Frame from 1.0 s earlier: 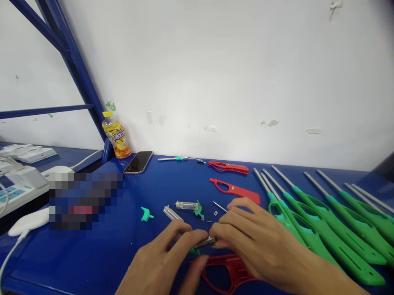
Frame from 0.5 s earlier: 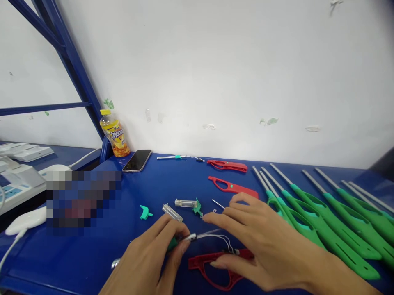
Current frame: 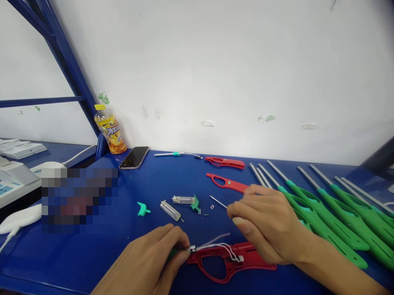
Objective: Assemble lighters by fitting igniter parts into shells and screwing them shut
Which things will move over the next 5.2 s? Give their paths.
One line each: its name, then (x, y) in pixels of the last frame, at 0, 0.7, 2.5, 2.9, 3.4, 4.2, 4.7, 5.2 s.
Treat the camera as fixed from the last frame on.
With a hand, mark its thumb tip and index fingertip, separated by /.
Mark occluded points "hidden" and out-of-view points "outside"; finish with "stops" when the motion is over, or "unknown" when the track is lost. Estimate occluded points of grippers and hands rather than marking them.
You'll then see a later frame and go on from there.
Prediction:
metal nozzle tube with green collar and wires: (175, 253) (181, 260) (161, 247) (161, 247) (156, 249) stops
open red lighter shell half: (231, 260) (231, 261) (220, 252) (219, 251) (220, 252) (221, 252) (221, 251) (221, 247)
green plastic trigger: (143, 210) (143, 210) (157, 220) (201, 255) (211, 254) (212, 251) stops
left hand: (183, 248)/(188, 258) (182, 252)/(190, 268) (155, 222)/(158, 220) (185, 249)/(202, 248) (192, 248)/(204, 252) (183, 247)/(208, 240) (183, 244)/(206, 240) (200, 252)/(208, 246)
right hand: (235, 217)/(233, 226) (222, 226)/(232, 240) (227, 257)/(240, 267) (225, 253)/(237, 263) (226, 256)/(237, 266) (225, 255)/(236, 262) (226, 254)/(235, 259) (223, 252)/(237, 257)

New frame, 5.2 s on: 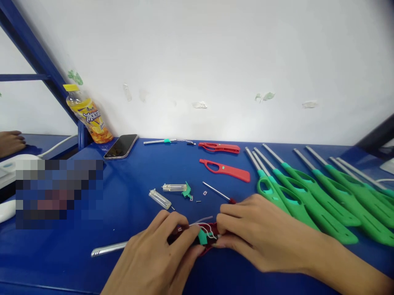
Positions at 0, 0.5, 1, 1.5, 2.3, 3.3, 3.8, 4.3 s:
metal nozzle tube with green collar and wires: (138, 243) (138, 243) (137, 244) (154, 238) (143, 239) stops
left hand: (190, 241)/(199, 234) (190, 241)/(196, 238) (188, 241)/(198, 236) (160, 232)/(174, 231) (163, 234)/(179, 237) (154, 211)/(174, 202) (151, 207)/(166, 201) (157, 204)/(168, 189)
right hand: (214, 239)/(229, 242) (216, 237)/(228, 245) (216, 237)/(228, 247) (218, 220)/(215, 224) (216, 219)/(216, 222) (213, 227)/(198, 192) (219, 232)/(201, 187) (215, 213)/(202, 188)

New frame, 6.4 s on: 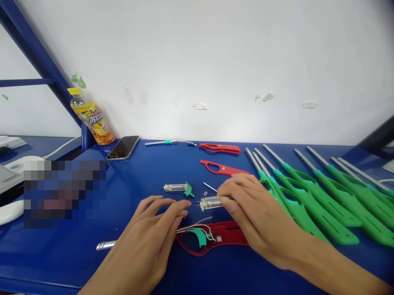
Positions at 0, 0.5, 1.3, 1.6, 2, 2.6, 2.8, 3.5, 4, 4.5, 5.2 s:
clear plastic gas tank: (212, 202) (210, 203) (210, 214) (211, 214) (213, 217) (215, 216) (213, 220) (206, 232) (202, 245) (203, 250) (239, 193)
left hand: (176, 217)/(191, 206) (171, 208)/(185, 198) (181, 216)/(187, 206) (182, 219)/(189, 211) (182, 223)/(195, 221) (181, 225)/(195, 222) (179, 227)/(195, 225) (170, 234)/(187, 237) (170, 247)/(173, 291) (174, 241)/(181, 278) (170, 229)/(189, 222)
right hand: (224, 200)/(220, 209) (223, 200)/(218, 207) (221, 208)/(216, 213) (219, 203)/(222, 217) (216, 199)/(228, 231) (217, 197)/(224, 232) (216, 198)/(220, 236) (209, 231)/(195, 250) (204, 253)/(203, 280) (205, 258)/(219, 283) (224, 202)/(237, 213)

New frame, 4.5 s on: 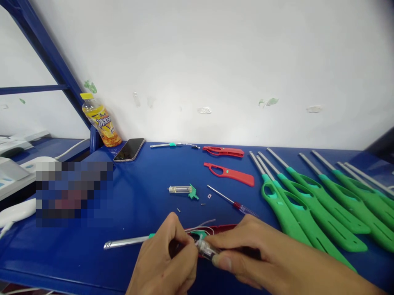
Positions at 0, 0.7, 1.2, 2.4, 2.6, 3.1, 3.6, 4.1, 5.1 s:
clear plastic gas tank: (209, 252) (243, 196) (228, 216) (231, 222) (232, 224) (228, 217) (224, 225) (223, 226) (222, 228)
left hand: (180, 242)/(187, 279) (175, 230)/(194, 224) (185, 232)/(199, 228) (192, 231)/(205, 222) (195, 232)/(212, 224) (199, 228)/(210, 227) (200, 228)/(211, 228) (199, 230)/(210, 233) (197, 230)/(211, 234)
right hand: (211, 259)/(224, 286) (229, 205)/(242, 216) (219, 217)/(222, 227) (215, 223)/(217, 232) (214, 223)/(223, 234) (231, 207)/(235, 228) (225, 217)/(237, 237) (224, 221)/(237, 238) (220, 228)/(222, 238)

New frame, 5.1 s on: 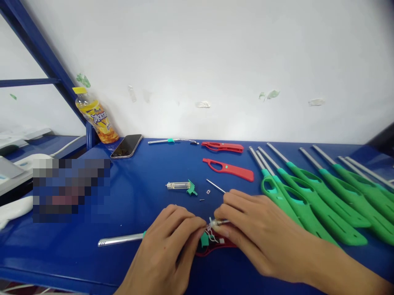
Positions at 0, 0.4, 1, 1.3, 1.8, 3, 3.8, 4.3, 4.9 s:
left hand: (195, 226)/(209, 229) (193, 227)/(209, 229) (193, 228)/(208, 231) (195, 223)/(205, 224) (193, 225)/(207, 229) (192, 223)/(203, 231) (192, 221)/(203, 227) (171, 231)/(174, 219) (169, 229)/(178, 233)
right hand: (218, 223)/(220, 233) (217, 225)/(219, 232) (218, 226)/(218, 233) (218, 220)/(220, 227) (219, 226)/(217, 229) (214, 231)/(214, 229) (213, 228)/(215, 227) (218, 222)/(218, 223) (211, 224)/(219, 227)

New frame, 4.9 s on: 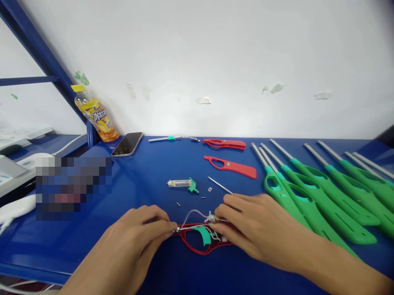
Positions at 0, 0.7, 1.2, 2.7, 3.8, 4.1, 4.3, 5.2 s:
clear plastic gas tank: (219, 218) (219, 217) (223, 211) (232, 227) (238, 229) stops
red lighter shell cover with sticker: (231, 167) (231, 167) (231, 167) (231, 167) (231, 167) (231, 165) (231, 168) (207, 218)
left hand: (171, 227)/(180, 231) (170, 228)/(181, 234) (167, 228)/(190, 216) (160, 234)/(199, 225) (160, 235)/(199, 226) (160, 239)/(197, 225) (167, 235)/(196, 225) (171, 212)/(183, 196)
right hand: (214, 223)/(221, 225) (214, 223)/(222, 227) (221, 217)/(218, 210) (229, 233)/(225, 237) (237, 186)/(228, 185) (243, 176)/(232, 164) (249, 175)/(231, 165) (238, 228)/(213, 199)

